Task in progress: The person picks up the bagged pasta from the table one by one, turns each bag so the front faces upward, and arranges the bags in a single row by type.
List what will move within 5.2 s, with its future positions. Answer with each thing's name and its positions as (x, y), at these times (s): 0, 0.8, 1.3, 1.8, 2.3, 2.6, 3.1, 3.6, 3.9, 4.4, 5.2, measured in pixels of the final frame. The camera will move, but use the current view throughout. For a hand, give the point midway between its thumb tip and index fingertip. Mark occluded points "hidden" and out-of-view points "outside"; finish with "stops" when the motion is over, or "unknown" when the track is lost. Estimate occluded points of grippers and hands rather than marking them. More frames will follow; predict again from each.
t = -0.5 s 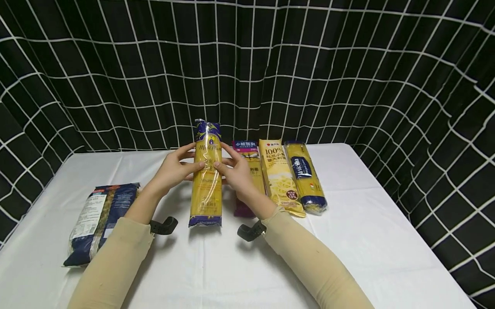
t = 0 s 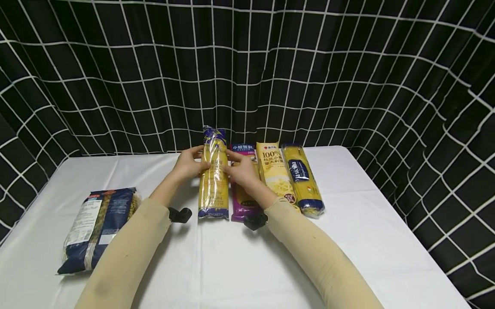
navy and clear Agnesi short pasta bag: (98, 228) (98, 228) (98, 228) (98, 228) (98, 228) (98, 228) (101, 229) (106, 223) (112, 220) (119, 219) (116, 216)
left hand: (222, 155) (226, 164) (221, 170) (173, 164) (128, 184) (128, 190) (129, 190) (132, 185) (139, 182) (152, 175) (150, 175)
right hand: (238, 158) (238, 166) (236, 169) (210, 179) (171, 206) (155, 219) (152, 216) (153, 208) (156, 203) (155, 198) (161, 193)

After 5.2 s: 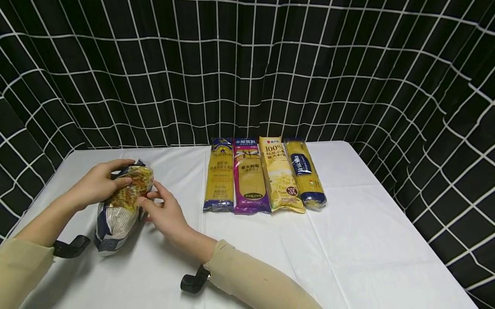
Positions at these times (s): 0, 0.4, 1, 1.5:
navy and clear Agnesi short pasta bag: (124, 206) (132, 196) (141, 198) (138, 200)
right hand: (167, 186) (172, 182) (178, 182) (186, 185)

